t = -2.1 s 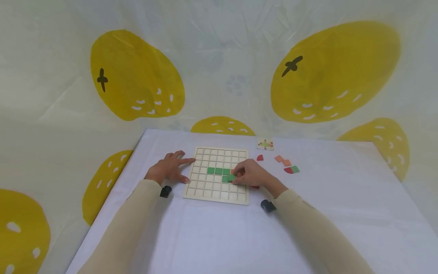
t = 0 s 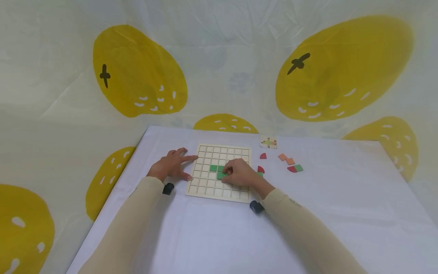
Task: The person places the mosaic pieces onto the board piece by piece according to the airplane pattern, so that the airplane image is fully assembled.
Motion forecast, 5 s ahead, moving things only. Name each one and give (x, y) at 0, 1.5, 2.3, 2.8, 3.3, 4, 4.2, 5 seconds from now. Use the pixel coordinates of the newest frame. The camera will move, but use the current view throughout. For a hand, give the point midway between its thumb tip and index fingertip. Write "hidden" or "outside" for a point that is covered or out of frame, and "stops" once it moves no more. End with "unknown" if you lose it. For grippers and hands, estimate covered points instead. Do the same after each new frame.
green square tile: (261, 175) (261, 175) (261, 175) (260, 176) (256, 175) (245, 176) (243, 177) (233, 178)
right hand: (226, 178) (240, 172) (265, 176) (265, 177) (260, 177) (249, 178) (247, 178) (238, 179)

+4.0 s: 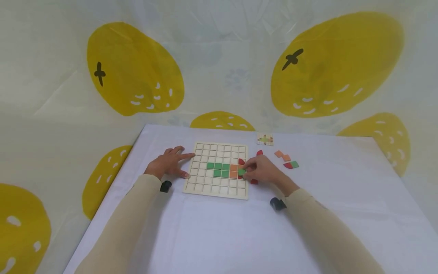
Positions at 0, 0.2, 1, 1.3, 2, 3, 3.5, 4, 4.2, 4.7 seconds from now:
green square tile: (242, 172) (239, 173) (230, 174) (227, 174) (220, 174) (215, 174) (213, 174) stops
right hand: (246, 174) (244, 175) (235, 176) (232, 176) (224, 177) (219, 177) (216, 177) (215, 176) stops

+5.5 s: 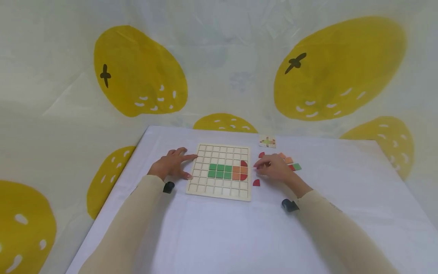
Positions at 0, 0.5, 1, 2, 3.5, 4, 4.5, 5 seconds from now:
green square tile: (297, 167) (297, 166) (297, 166) (297, 167) (281, 165) (267, 166) (252, 171) (240, 173)
right hand: (260, 169) (292, 169) (302, 168) (303, 168) (286, 168) (272, 168) (256, 172) (244, 175)

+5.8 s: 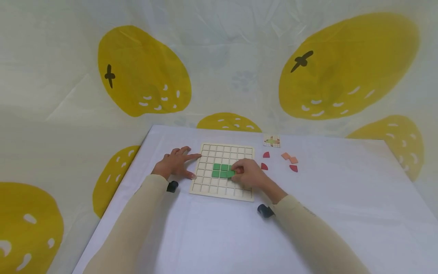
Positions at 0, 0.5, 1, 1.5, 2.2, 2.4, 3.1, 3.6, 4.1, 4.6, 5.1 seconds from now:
green square tile: (231, 174) (225, 174) (219, 174) (216, 175) (214, 174) (213, 174) (210, 174) stops
right hand: (235, 176) (229, 176) (223, 177) (220, 177) (218, 176) (217, 176) (214, 175) (213, 175) (212, 174) (224, 169) (262, 163)

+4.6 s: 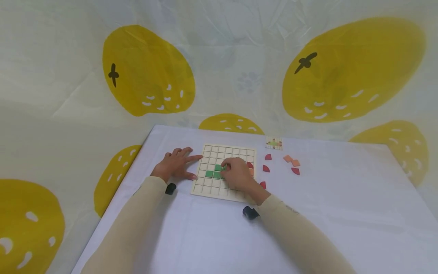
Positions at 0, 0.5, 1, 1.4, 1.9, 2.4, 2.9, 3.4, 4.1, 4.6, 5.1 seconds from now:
red quarter-circle tile: (264, 185) (264, 185) (264, 185) (264, 185) (262, 184) (259, 182) (250, 179) (240, 178) (231, 175) (226, 174) (221, 174)
right hand: (225, 170) (263, 165) (274, 176) (269, 185) (267, 186) (265, 184) (255, 181) (244, 180) (236, 178) (230, 177) (226, 176)

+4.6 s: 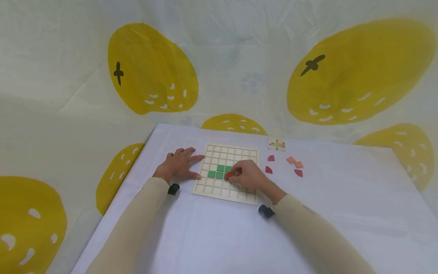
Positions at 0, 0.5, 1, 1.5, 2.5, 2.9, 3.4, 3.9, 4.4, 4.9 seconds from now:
red quarter-circle tile: (229, 175) (224, 174) (220, 173) (216, 171) (212, 167) stops
right hand: (233, 178) (229, 177) (225, 176) (221, 173) (218, 169) (218, 168) (224, 166) (252, 166) (289, 170) (306, 173)

